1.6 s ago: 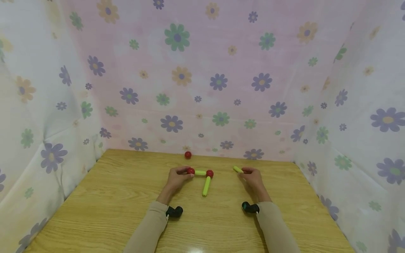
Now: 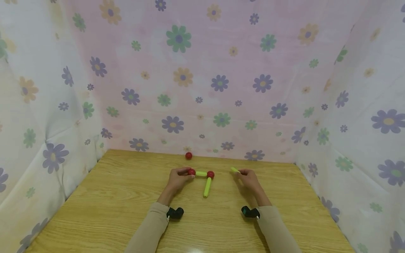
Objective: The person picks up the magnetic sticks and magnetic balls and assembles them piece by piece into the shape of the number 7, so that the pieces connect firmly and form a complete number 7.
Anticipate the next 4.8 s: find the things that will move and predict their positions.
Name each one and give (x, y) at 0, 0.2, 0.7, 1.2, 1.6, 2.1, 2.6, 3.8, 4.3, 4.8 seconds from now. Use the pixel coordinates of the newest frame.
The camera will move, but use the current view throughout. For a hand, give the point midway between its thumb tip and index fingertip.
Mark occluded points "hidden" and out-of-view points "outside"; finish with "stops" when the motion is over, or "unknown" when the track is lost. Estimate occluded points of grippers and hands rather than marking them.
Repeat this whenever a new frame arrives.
short yellow-green magnetic stick: (235, 171) (233, 171) (227, 171) (220, 170) (217, 173) (214, 181) (207, 192) (206, 203) stops
right hand: (241, 174) (239, 174) (232, 173) (226, 171) (223, 174) (217, 179) (211, 191) (209, 204) stops

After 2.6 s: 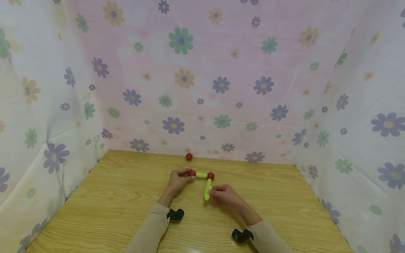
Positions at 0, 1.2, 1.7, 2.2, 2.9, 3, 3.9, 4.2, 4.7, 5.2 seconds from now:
short yellow-green magnetic stick: (208, 193) (206, 204) (205, 205) (204, 204) (203, 205) (204, 205) (208, 202) (204, 205) (202, 201) (204, 200)
right hand: (212, 193) (210, 205) (209, 205) (208, 206) (206, 206) (207, 206) (211, 203) stops

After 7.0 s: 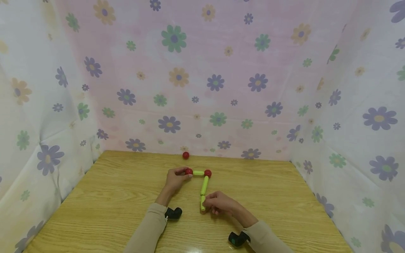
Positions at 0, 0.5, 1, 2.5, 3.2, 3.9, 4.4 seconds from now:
left hand: (194, 172) (194, 172) (194, 172) (194, 173) (193, 172) (188, 169) (184, 166)

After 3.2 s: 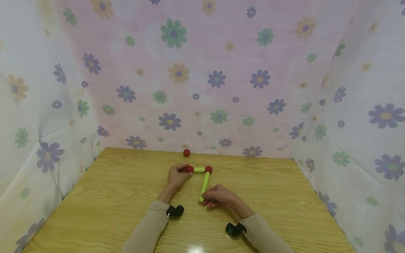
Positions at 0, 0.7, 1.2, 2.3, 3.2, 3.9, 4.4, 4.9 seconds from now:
left hand: (194, 170) (189, 167) (185, 163) (187, 156) (187, 157) (190, 152) (192, 155) (192, 157)

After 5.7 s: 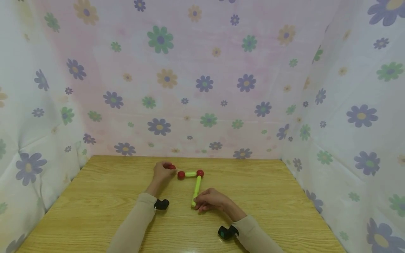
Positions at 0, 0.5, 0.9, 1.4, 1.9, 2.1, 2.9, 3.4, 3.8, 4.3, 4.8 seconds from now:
red magnetic ball: (172, 167) (173, 173) (177, 179) (181, 192) (187, 206) (188, 207) (191, 210) stops
left hand: (177, 168) (179, 175) (182, 180) (187, 194) (192, 208) (193, 210) stops

